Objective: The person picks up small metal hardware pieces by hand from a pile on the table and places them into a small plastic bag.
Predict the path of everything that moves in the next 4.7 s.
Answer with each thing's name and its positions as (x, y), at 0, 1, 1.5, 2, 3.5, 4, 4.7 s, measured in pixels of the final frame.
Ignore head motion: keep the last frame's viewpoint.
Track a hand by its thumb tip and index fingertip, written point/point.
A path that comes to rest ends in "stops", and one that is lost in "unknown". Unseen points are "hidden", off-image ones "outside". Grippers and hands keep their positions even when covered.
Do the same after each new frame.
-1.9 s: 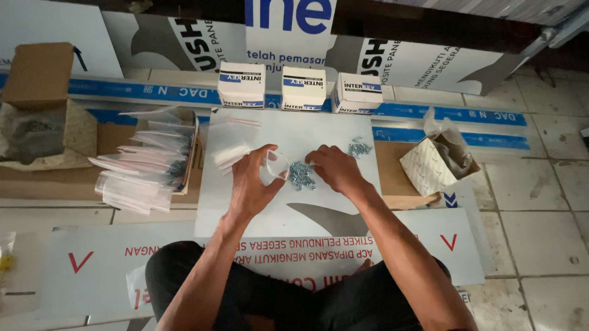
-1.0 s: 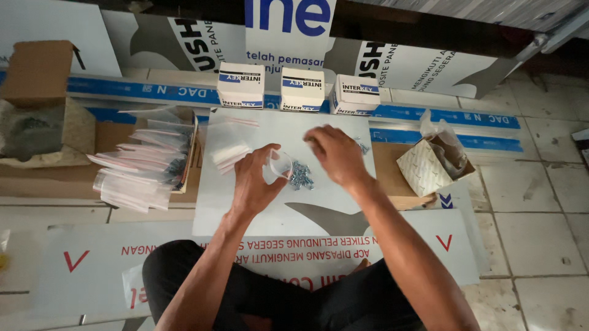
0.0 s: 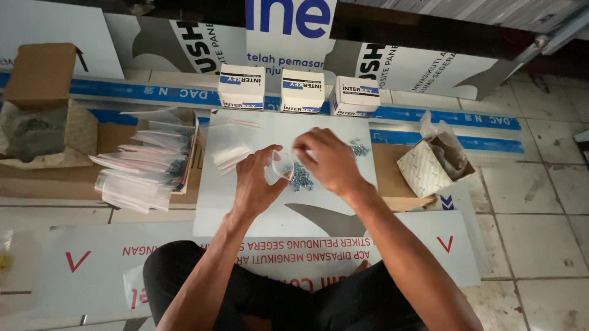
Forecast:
left hand: (290, 176)/(280, 148) (288, 174)/(278, 147) (284, 175)/(273, 146) (280, 175)/(269, 147) (280, 174)/(272, 145) (282, 177)/(279, 145) (275, 178)/(278, 148)
right hand: (295, 149)/(295, 146) (302, 148)/(302, 145) (304, 155)/(305, 152) (311, 179)/(309, 176) (321, 175)/(316, 171) (293, 158)/(290, 152) (321, 179)/(321, 177)

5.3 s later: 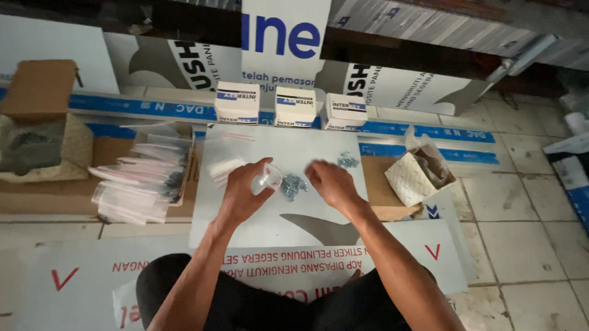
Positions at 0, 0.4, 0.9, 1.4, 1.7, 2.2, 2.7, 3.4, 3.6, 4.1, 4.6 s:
right hand: (309, 175)/(309, 175) (307, 191)/(309, 187) (305, 177)/(306, 175) (319, 179)/(316, 178) (312, 193)/(315, 190) (288, 169)/(288, 166) (329, 174)/(323, 171) (308, 179)/(311, 178) (290, 168)/(291, 165) (307, 181)/(302, 173) (303, 182)/(303, 182)

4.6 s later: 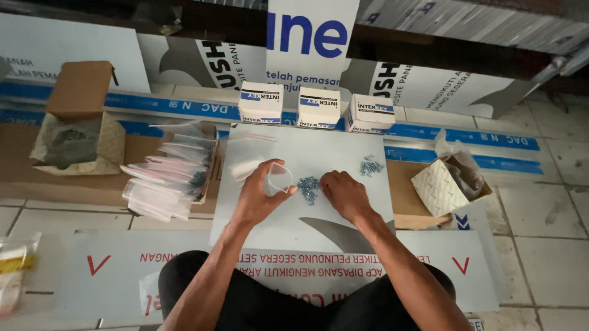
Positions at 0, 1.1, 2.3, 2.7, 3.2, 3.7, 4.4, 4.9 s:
left hand: (296, 191)/(283, 163) (297, 195)/(286, 164) (297, 193)/(287, 161) (294, 195)/(289, 163) (296, 199)/(297, 167) (299, 198)/(295, 170) stops
right hand: (323, 187)/(324, 187) (333, 183)/(331, 181) (325, 184)/(326, 179) (319, 167)/(319, 161) (328, 186)/(325, 183) (311, 177)/(310, 174) (330, 195)/(332, 192) (324, 183)/(326, 181)

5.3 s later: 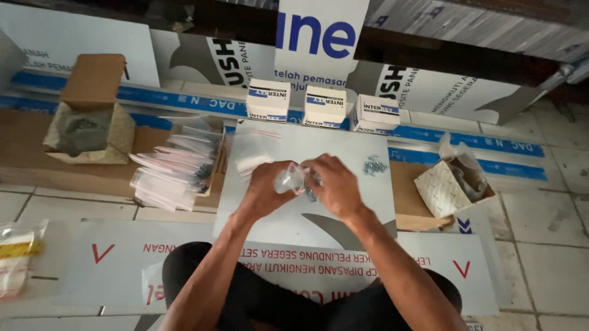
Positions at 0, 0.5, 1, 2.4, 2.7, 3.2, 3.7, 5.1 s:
right hand: (303, 173)/(302, 168) (332, 188)/(331, 181) (335, 181)/(334, 180) (303, 176)/(300, 169) (319, 188)/(315, 184) (328, 178)/(326, 176) (320, 167)/(316, 163) (329, 175)/(329, 174)

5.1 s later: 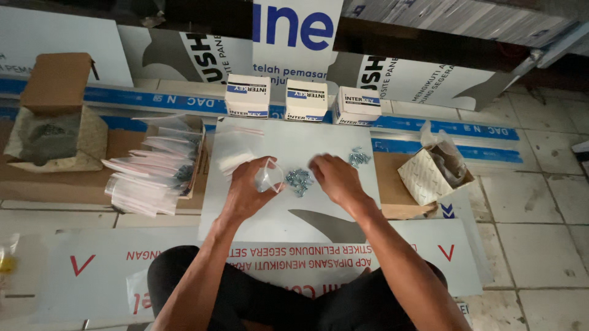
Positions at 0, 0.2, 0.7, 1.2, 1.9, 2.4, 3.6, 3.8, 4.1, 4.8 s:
right hand: (312, 170)/(312, 169) (320, 184)/(316, 177) (316, 176)/(315, 172) (315, 158)/(312, 154) (319, 176)/(317, 174) (286, 168)/(288, 163) (291, 173)/(289, 168) (298, 167)/(292, 159) (326, 181)/(321, 171) (286, 179)/(286, 174)

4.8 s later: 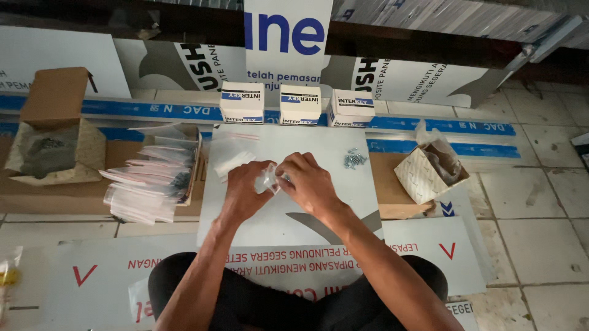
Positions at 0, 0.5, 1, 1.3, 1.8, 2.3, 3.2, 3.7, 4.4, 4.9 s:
right hand: (281, 182)/(281, 177) (314, 181)/(311, 175) (295, 167)/(294, 162) (285, 174)/(281, 166) (309, 180)/(307, 177) (300, 169)/(298, 165) (308, 177)/(309, 177) (286, 168)/(285, 166) (317, 177)/(313, 174) (281, 175)/(283, 170)

